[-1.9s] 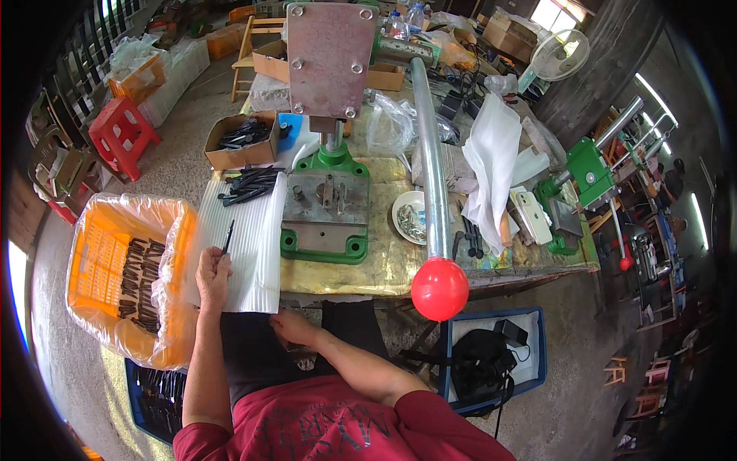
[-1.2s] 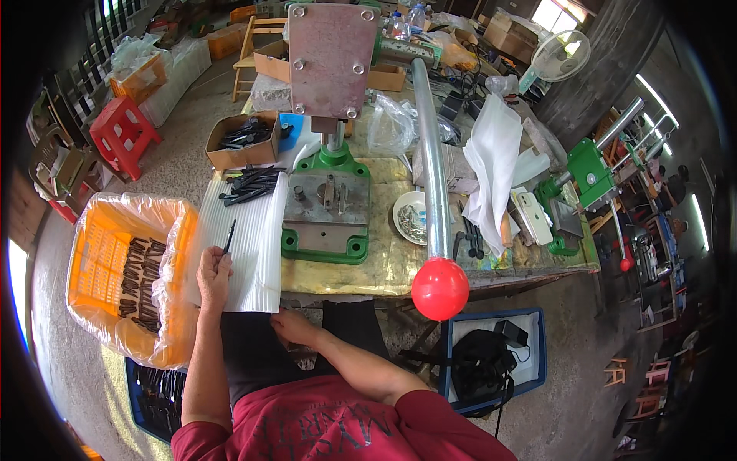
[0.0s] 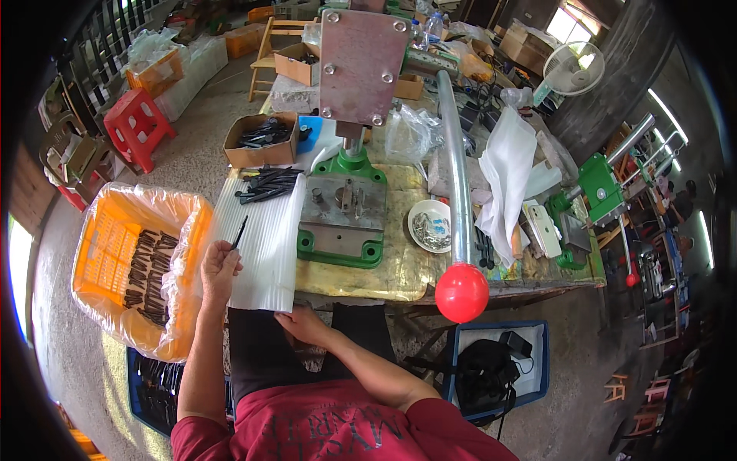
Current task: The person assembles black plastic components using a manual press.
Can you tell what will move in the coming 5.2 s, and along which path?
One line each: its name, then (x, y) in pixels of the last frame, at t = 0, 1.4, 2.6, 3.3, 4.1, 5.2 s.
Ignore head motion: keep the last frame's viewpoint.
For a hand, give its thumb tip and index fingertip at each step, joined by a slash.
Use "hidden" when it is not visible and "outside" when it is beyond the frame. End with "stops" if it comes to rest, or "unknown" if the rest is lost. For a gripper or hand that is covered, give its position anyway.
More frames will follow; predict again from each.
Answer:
black plastic clip component: (238, 235) (294, 269) (330, 252) (290, 280) (299, 290) (301, 294)
left hand: (236, 251)/(233, 247) (293, 279)/(287, 262) (343, 259)/(345, 257) (302, 284)/(308, 283) (312, 297)/(316, 297) (313, 301)/(317, 302)
right hand: (278, 316)/(278, 314) (331, 263)/(329, 260) (360, 256)/(351, 269) (444, 230)/(444, 227) (419, 250)/(423, 249) (421, 225)/(424, 223)

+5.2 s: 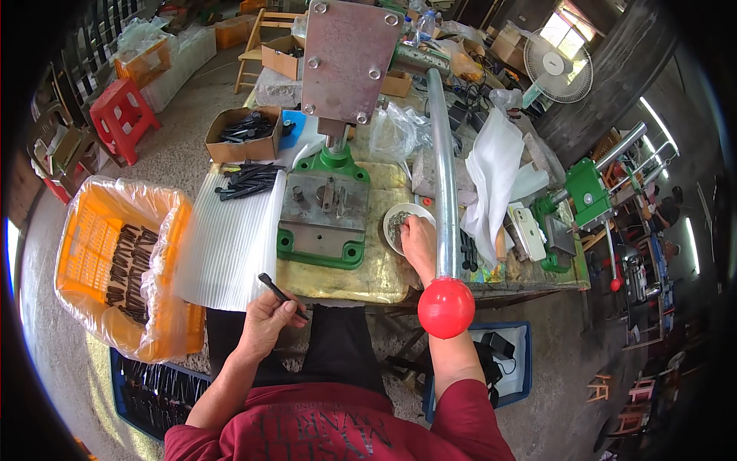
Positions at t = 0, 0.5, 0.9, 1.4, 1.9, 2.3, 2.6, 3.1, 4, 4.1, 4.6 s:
black plastic clip component: (281, 295) (281, 295) (282, 296) (282, 296) (284, 297) (284, 297) (284, 298) (285, 297) (286, 299) (285, 299) (299, 288)
left hand: (293, 302)/(297, 303) (292, 301)/(298, 303) (293, 302)/(297, 301) (293, 302)/(299, 301) (294, 302)/(299, 303) (295, 304)/(301, 303) (296, 303)/(299, 305) (296, 303)/(300, 305) (296, 303)/(301, 306) (296, 303)/(301, 306) (310, 291)/(316, 294)
right hand: (405, 225)/(408, 223) (410, 229)/(415, 228) (414, 229)/(418, 227) (415, 231)/(418, 228) (417, 233)/(418, 226) (420, 235)/(419, 228) (426, 231)/(427, 228) (420, 235)/(424, 235) (429, 233)/(431, 231) (430, 232)/(431, 229) (376, 275)/(384, 265)

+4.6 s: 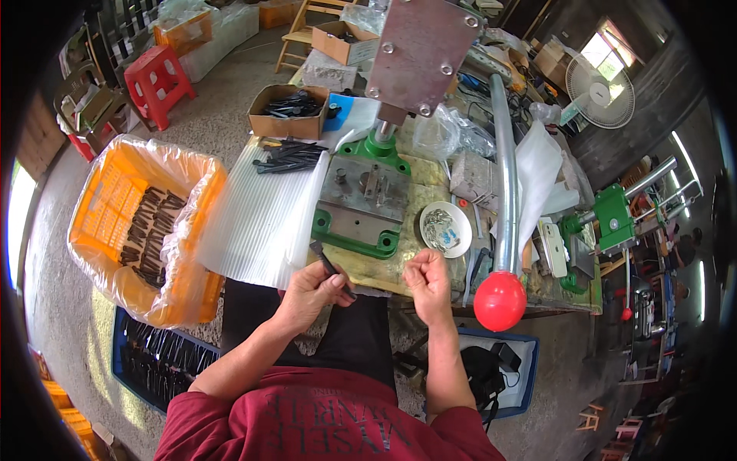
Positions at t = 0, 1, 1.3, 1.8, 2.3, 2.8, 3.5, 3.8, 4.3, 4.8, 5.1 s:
black plastic clip component: (330, 270) (331, 265) (332, 267) (328, 265) (316, 242) (350, 162) (360, 161) (371, 161) (376, 160) stops
metal press lever with red ball knob: (508, 202) (508, 202) (508, 202) (508, 202) (508, 202) (508, 202) (508, 202) (508, 202) (508, 202) (509, 179) (507, 179)
left hand: (342, 275)/(347, 278) (338, 269)/(348, 270) (342, 273)/(350, 274) (339, 268)/(347, 272) (329, 246)/(336, 247) (357, 171)/(358, 171) (366, 167)/(365, 165) (369, 169)/(361, 168) (376, 170)/(366, 167) stops
right hand: (408, 267)/(416, 259) (367, 293)/(377, 280) (366, 291)/(378, 280) (364, 281)/(380, 270) (378, 276)/(380, 271) (389, 278)/(390, 275) unknown

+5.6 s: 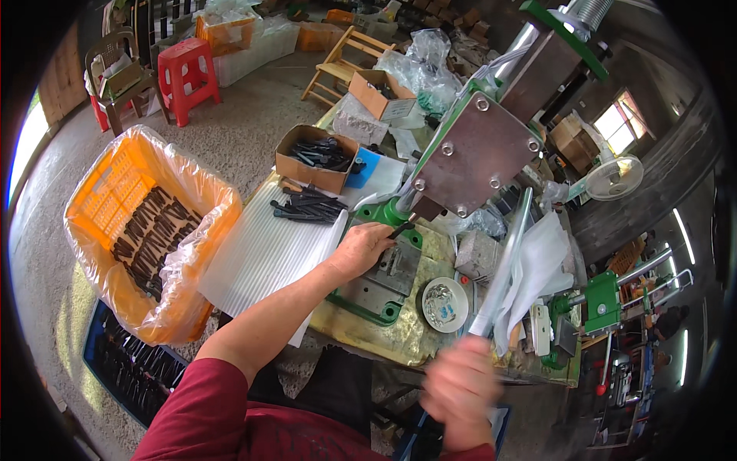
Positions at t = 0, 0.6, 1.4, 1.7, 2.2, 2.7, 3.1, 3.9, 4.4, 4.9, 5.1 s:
black plastic clip component: (397, 232) (398, 231) (397, 233) (398, 230) (395, 227) (293, 251) (278, 273) stops
black plastic clip component: hidden hidden hidden hidden hidden hidden hidden (309, 225) (354, 293) (352, 318) (356, 318)
metal press lever with red ball knob: (494, 295) (502, 299) (480, 280) (502, 300) (506, 311) (510, 317) (508, 310) (514, 311) (521, 305) stops
left hand: (391, 243)/(390, 235) (391, 242)/(391, 235) (393, 242)/(391, 235) (391, 239)/(390, 234) (395, 234)/(388, 228) (290, 261)/(283, 255) (288, 251)/(283, 244) (297, 230)/(295, 225) (338, 294)/(339, 286) (352, 327)/(357, 307) (353, 326)/(360, 308)
right hand: (433, 384)/(444, 380) (435, 383)/(448, 385) (409, 344)/(420, 350) (434, 390)/(449, 386) (442, 391)/(457, 390) (469, 417)/(470, 394) (483, 419)/(482, 395) (497, 434)/(501, 397) (445, 318)/(441, 309) (385, 320)/(383, 318) (387, 322)/(386, 314)

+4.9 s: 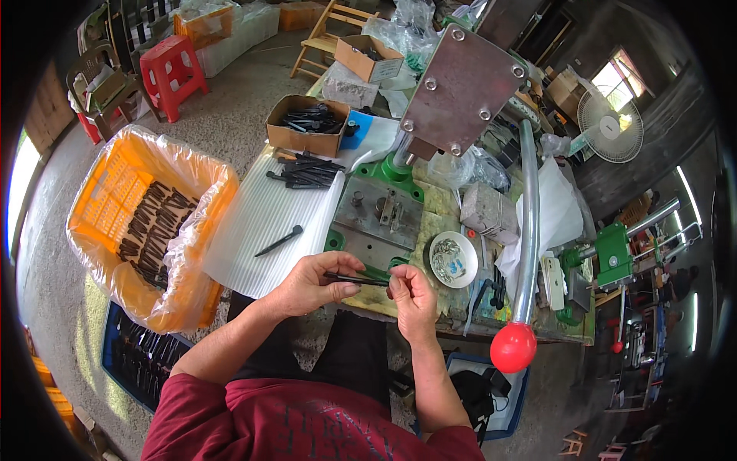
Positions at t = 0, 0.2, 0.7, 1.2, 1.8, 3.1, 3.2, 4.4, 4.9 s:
black plastic clip component: (357, 279) (361, 278) (364, 281) (347, 277) (350, 284) (373, 289) (373, 290) (348, 280) (347, 283)
left hand: (358, 287)/(361, 266) (359, 286)/(364, 267) (371, 292)/(377, 284) (356, 293)/(359, 286) (358, 298)/(361, 293) (377, 305)/(379, 302) (378, 305)/(380, 302) (362, 294)/(365, 289) unknown
right hand: (392, 278)/(390, 276) (394, 279)/(393, 272) (388, 287)/(384, 279) (463, 260)/(463, 258) (459, 264)/(458, 259) (411, 290)/(409, 296) (405, 293)/(403, 299) (384, 310)/(380, 314) (380, 309)/(375, 314)

